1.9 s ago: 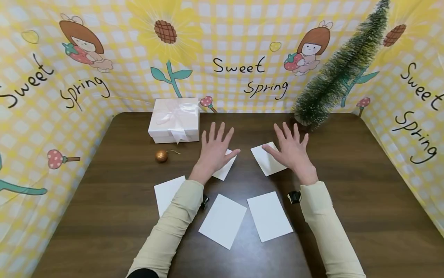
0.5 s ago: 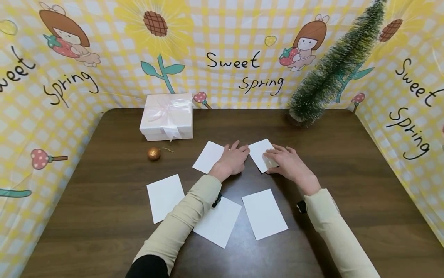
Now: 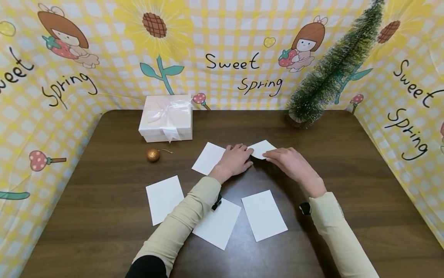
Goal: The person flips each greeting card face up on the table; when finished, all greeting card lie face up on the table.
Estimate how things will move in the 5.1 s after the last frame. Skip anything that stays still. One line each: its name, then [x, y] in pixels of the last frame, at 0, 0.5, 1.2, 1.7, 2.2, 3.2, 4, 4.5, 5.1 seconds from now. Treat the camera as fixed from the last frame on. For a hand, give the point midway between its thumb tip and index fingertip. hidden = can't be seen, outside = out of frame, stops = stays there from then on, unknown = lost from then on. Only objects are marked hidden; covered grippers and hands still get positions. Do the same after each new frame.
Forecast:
pale pink greeting card: [263, 151] [259, 146] [262, 139] [259, 142] [260, 139] [258, 139] [257, 151] stops
left hand: [245, 156] [241, 153] [244, 146] [242, 147] [240, 142] [236, 146] [235, 157] [236, 157] [242, 183]
right hand: [258, 159] [253, 144] [259, 141] [262, 134] [261, 140] [263, 147] [262, 158] [262, 158] [255, 182]

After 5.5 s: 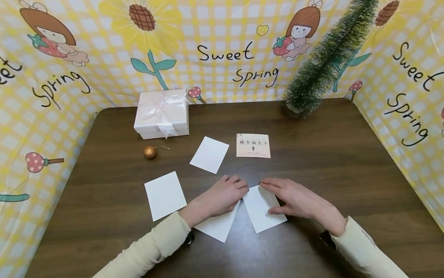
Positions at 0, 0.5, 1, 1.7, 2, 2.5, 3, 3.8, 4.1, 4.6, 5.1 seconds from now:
white calligraphy greeting card: [264, 208] [264, 208] [260, 201] [255, 173] [252, 172] [251, 162] [250, 162] [254, 154] [256, 158] [259, 175] [260, 179]
left hand: [236, 193] [235, 200] [236, 199] [240, 177] [236, 175] [232, 168] [231, 163] [231, 160] [233, 164] [235, 180] [234, 179]
right hand: [256, 197] [261, 210] [264, 209] [256, 163] [251, 163] [255, 158] [253, 160] [260, 156] [264, 162] [265, 178] [267, 181]

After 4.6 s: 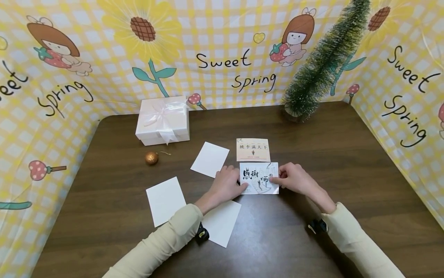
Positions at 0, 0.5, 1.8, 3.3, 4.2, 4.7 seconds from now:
pale pink greeting card: [210, 160] [210, 160] [209, 160] [206, 152] [211, 151] [212, 150]
left hand: [235, 184] [235, 183] [195, 151] [197, 157] stops
right hand: [265, 181] [267, 185] [205, 168] [213, 153] [213, 148] [214, 146]

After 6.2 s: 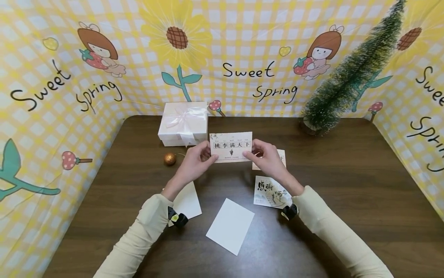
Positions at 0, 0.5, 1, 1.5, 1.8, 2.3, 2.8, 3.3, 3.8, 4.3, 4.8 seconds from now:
pale pink greeting card: [231, 148] [227, 156] [225, 159] stops
dark purple floral greeting card: [230, 226] [230, 226] [230, 226] [230, 226] [230, 226] [230, 226] [229, 226] [226, 222] [228, 202] [226, 186] [228, 181]
left hand: [210, 154] [206, 162] [206, 167] [206, 166] [208, 168] [215, 197] [216, 204] [215, 204] [213, 205] [211, 192] [213, 181]
right hand: [238, 153] [234, 163] [234, 166] [234, 167] [229, 170] [225, 213] [224, 236] [221, 240] [229, 207] [228, 179] [233, 182]

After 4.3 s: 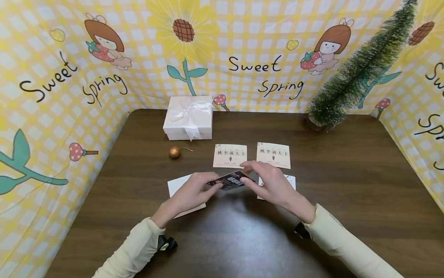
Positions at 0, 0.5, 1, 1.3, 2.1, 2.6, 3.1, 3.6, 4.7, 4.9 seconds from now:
dark purple floral greeting card: [231, 181] [233, 176] [234, 169] [233, 161] [228, 176] [229, 186] [229, 186] [226, 189] [223, 191] [223, 191]
left hand: [215, 187] [218, 175] [212, 171] [210, 165] [205, 182] [205, 192] [205, 190] [204, 188] [158, 188] [158, 190]
right hand: [233, 174] [238, 177] [237, 165] [240, 167] [239, 181] [238, 192] [240, 193] [236, 194] [181, 201] [181, 201]

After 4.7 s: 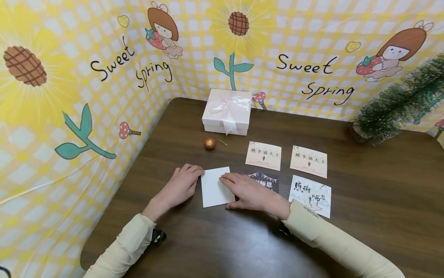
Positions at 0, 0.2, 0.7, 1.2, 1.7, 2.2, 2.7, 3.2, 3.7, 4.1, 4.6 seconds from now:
dark purple floral greeting card: [217, 187] [218, 187] [217, 185] [215, 175] [224, 163] [232, 166] [235, 160] [236, 162] [230, 155] [220, 159] [220, 171]
left hand: [194, 176] [194, 177] [192, 178] [200, 179] [206, 174] [216, 165] [216, 162] [213, 161] [206, 158] [196, 167] [196, 177]
right hand: [215, 191] [215, 192] [219, 193] [222, 172] [229, 159] [238, 167] [242, 163] [244, 158] [241, 161] [229, 165] [228, 175]

